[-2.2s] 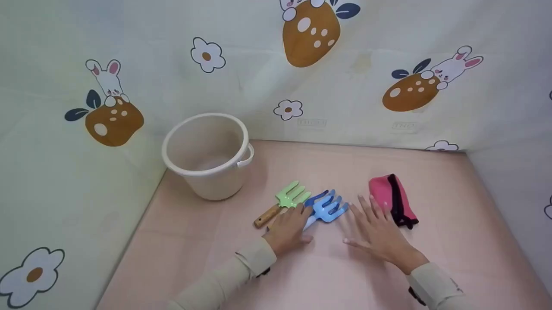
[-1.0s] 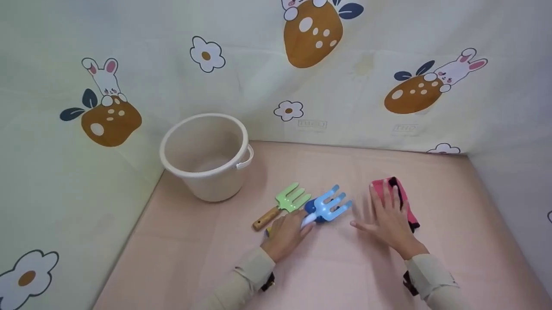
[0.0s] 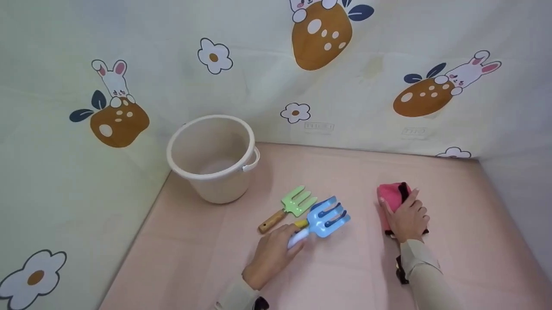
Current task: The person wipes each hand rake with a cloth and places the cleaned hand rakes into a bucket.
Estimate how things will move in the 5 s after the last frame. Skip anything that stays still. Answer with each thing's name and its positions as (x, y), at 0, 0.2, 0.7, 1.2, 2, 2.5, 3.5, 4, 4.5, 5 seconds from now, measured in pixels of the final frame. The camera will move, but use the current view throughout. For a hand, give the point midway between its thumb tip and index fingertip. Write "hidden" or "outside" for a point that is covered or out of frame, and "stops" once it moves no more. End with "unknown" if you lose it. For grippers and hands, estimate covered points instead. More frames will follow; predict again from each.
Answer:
light blue hand rake: (316, 226) (313, 226) (312, 226) (314, 223) (310, 217) (315, 222) (317, 223) (322, 224) (325, 229) (324, 234)
pink cloth with black trim: (394, 202) (392, 204) (394, 211) (399, 211) (371, 238) (336, 257) (334, 253) (343, 247) (349, 242) (346, 241)
left hand: (301, 237) (299, 239) (297, 241) (300, 238) (304, 235) (313, 244) (315, 249) (319, 244) (320, 248) (318, 252)
right hand: (396, 198) (398, 199) (396, 211) (406, 202) (380, 213) (337, 232) (330, 227) (342, 224) (350, 219) (349, 221)

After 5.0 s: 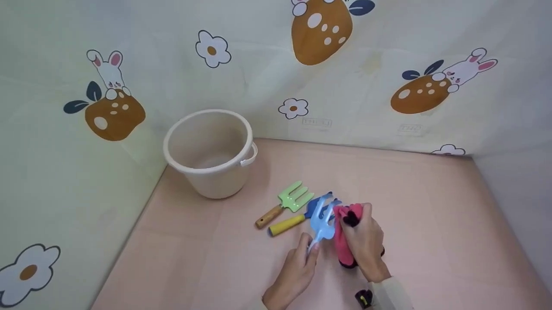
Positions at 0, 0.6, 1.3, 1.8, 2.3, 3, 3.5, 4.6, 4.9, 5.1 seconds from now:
light blue hand rake: (322, 229) (324, 227) (314, 220) (315, 212) (315, 213) (318, 225) (322, 229) (314, 225) (312, 218) (314, 216)
pink cloth with black trim: (345, 234) (353, 231) (362, 232) (334, 249) (333, 244) (341, 234) (347, 226) (359, 231) (339, 251) (335, 251)
left hand: (316, 247) (318, 247) (307, 237) (314, 236) (313, 235) (313, 241) (317, 247) (305, 244) (308, 244) (311, 243)
right hand: (346, 216) (356, 215) (362, 211) (327, 225) (330, 222) (346, 214) (350, 218) (362, 210) (333, 228) (323, 232)

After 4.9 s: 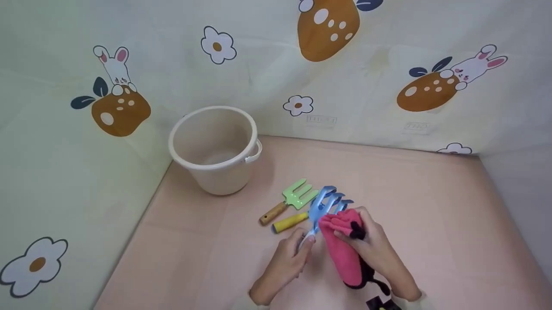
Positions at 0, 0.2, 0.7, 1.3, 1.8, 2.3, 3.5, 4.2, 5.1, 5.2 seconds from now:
light blue hand rake: (317, 215) (318, 213) (320, 216) (319, 225) (325, 230) (328, 230) (324, 239) (325, 237) (334, 235) (334, 235)
pink cloth with black trim: (343, 248) (339, 248) (339, 246) (339, 240) (346, 234) (349, 218) (343, 234) (340, 228) (346, 209) (344, 209)
left hand: (312, 241) (315, 240) (317, 242) (316, 243) (317, 250) (321, 250) (327, 246) (323, 247) (323, 255) (323, 255)
right hand: (337, 226) (327, 229) (333, 229) (340, 222) (349, 215) (348, 210) (338, 226) (337, 217) (343, 208) (341, 209)

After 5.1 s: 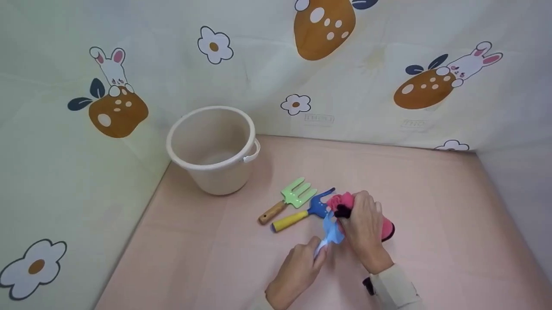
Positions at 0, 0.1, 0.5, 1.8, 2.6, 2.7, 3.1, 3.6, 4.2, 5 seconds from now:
light blue hand rake: (333, 233) (332, 233) (332, 234) (327, 210) (327, 213) (327, 213) (332, 219) (334, 224) (334, 227) (334, 220)
pink cloth with black trim: (345, 207) (343, 207) (345, 209) (336, 247) (337, 241) (340, 240) (351, 234) (361, 229) (372, 222) (353, 230)
left hand: (323, 253) (323, 253) (321, 253) (319, 229) (317, 226) (318, 230) (321, 238) (323, 244) (323, 245) (324, 240)
right hand: (342, 206) (339, 207) (343, 208) (336, 222) (344, 219) (347, 217) (360, 210) (369, 205) (379, 202) (359, 204)

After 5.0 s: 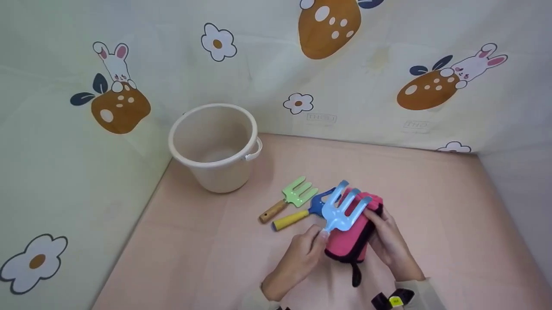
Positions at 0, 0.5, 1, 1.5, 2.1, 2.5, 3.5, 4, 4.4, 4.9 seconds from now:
light blue hand rake: (336, 220) (334, 217) (334, 218) (339, 222) (338, 225) (335, 227) (337, 218) (346, 224) (346, 226) (346, 230)
pink cloth with black trim: (354, 230) (347, 235) (347, 234) (357, 227) (369, 219) (373, 219) (358, 225) (359, 227) stops
right hand: (361, 204) (352, 213) (355, 211) (364, 206) (375, 200) (372, 202) (365, 202) unknown

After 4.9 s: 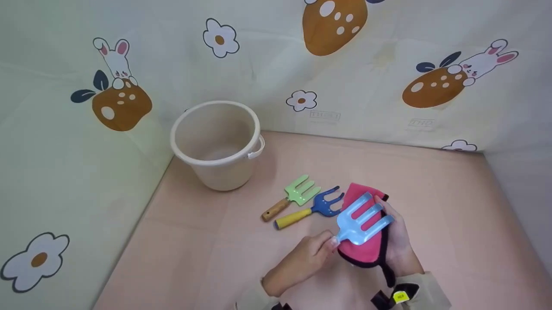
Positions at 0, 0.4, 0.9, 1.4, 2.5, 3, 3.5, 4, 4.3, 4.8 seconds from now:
light blue hand rake: (349, 230) (350, 231) (348, 233) (345, 233) (328, 205) (327, 209) (329, 214) (332, 218) (330, 219) (324, 218)
pink cloth with black trim: (365, 229) (370, 223) (377, 219) (376, 216) (349, 241) (347, 239) (352, 233) (356, 223) (358, 222) (363, 231)
left hand: (335, 247) (336, 248) (333, 250) (329, 249) (323, 225) (323, 229) (322, 233) (326, 238) (325, 239) (317, 238)
right hand: (368, 201) (376, 196) (383, 193) (375, 192) (339, 215) (339, 215) (349, 211) (359, 210) stops

